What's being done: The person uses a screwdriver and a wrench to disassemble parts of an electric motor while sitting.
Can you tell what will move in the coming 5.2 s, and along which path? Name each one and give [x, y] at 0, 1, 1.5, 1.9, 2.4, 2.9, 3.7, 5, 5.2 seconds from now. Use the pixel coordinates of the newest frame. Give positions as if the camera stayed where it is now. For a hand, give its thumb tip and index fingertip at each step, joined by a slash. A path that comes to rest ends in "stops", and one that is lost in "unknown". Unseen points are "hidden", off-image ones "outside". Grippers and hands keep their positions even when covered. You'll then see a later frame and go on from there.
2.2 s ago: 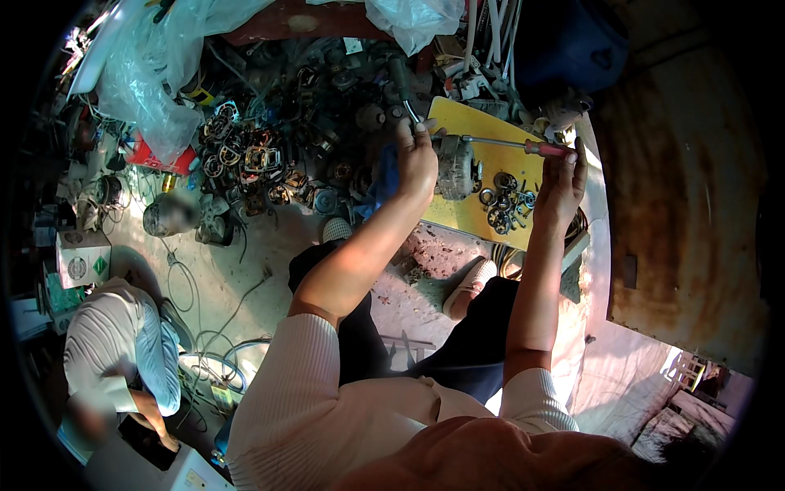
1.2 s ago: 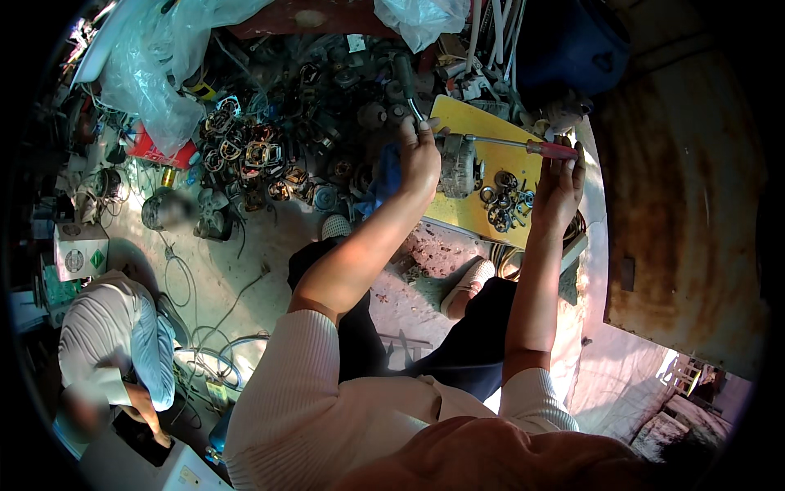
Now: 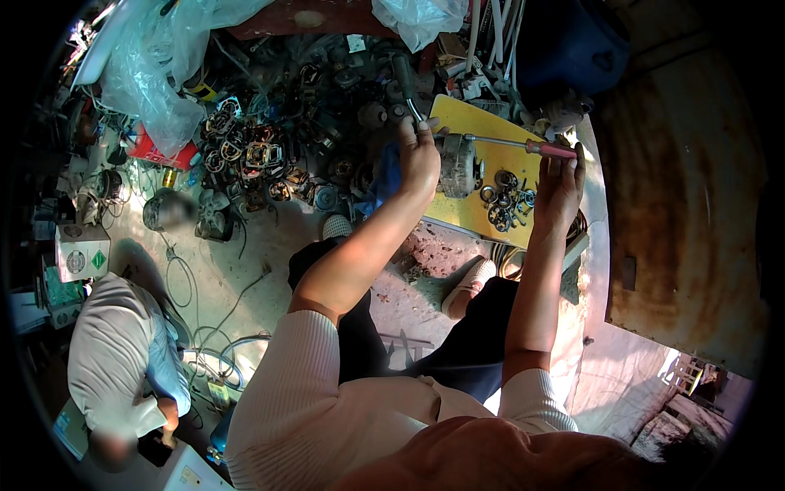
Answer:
red-handled screwdriver: [526, 146] [526, 144] [526, 144] [527, 144] [526, 142] [525, 142] [523, 140] [499, 134] [516, 149]
right hand: [578, 160]/[577, 142] [573, 156]/[575, 140] [572, 152]/[575, 137] [574, 153]/[579, 138] [576, 152]/[577, 135] [567, 152]/[573, 139] [555, 144]/[567, 135] [478, 132]/[485, 140] [499, 151]/[508, 158]

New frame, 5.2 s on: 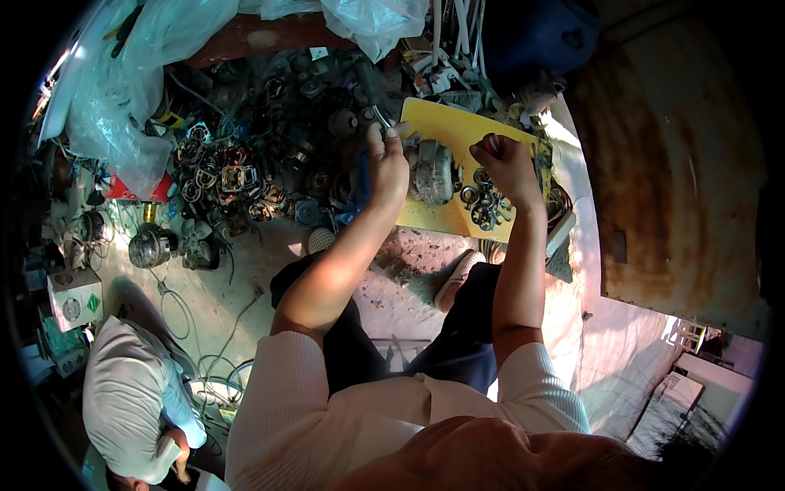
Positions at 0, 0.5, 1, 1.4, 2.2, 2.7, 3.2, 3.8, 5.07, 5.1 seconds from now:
red-handled screwdriver: [493, 145] [475, 156] [468, 155] [489, 153] [530, 178] [539, 176] [514, 172] [507, 169] stops
ratchet wrench with dark grip: [374, 106] [363, 106] [376, 112] [346, 107] [344, 144] [359, 141] [370, 150] [374, 157] [379, 135] [379, 135]
left hand: [391, 129]/[397, 124] [385, 114]/[388, 118] [411, 136]/[397, 137] [386, 128]/[368, 133] [377, 157]/[378, 156] [390, 177]/[383, 157] [398, 179]/[393, 162] [396, 176]/[395, 163] [399, 155]/[395, 145] [398, 155]/[395, 145]
right hand: [476, 150]/[486, 155] [461, 171]/[453, 150] [442, 171]/[451, 152] [458, 151]/[458, 150] [510, 181]/[517, 186] [592, 171]/[565, 174] [569, 167]/[545, 170] [565, 168]/[537, 170] [553, 167]/[538, 168] [554, 167]/[538, 167]

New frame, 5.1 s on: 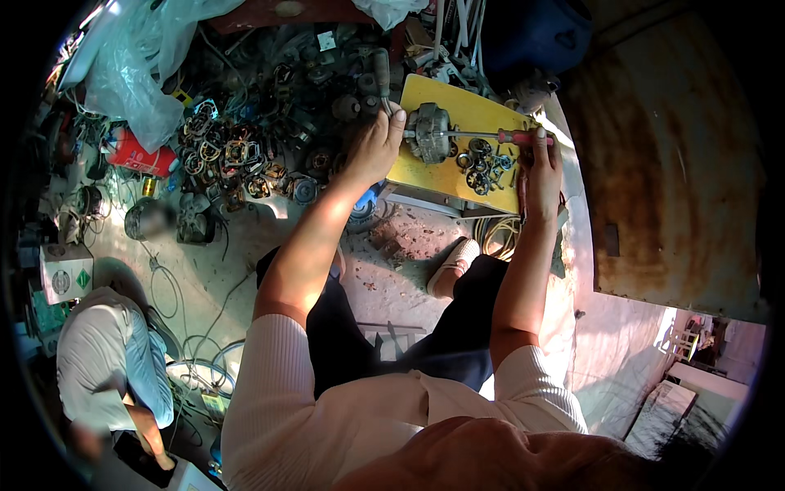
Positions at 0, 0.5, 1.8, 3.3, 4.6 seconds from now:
left hand: [401, 115]/[398, 110] [403, 124]/[392, 117] [403, 123]/[392, 121] stops
right hand: [543, 129]/[529, 132] [541, 133]/[542, 137] [547, 130]/[551, 117] [551, 128]/[551, 113] [549, 132]/[543, 120]

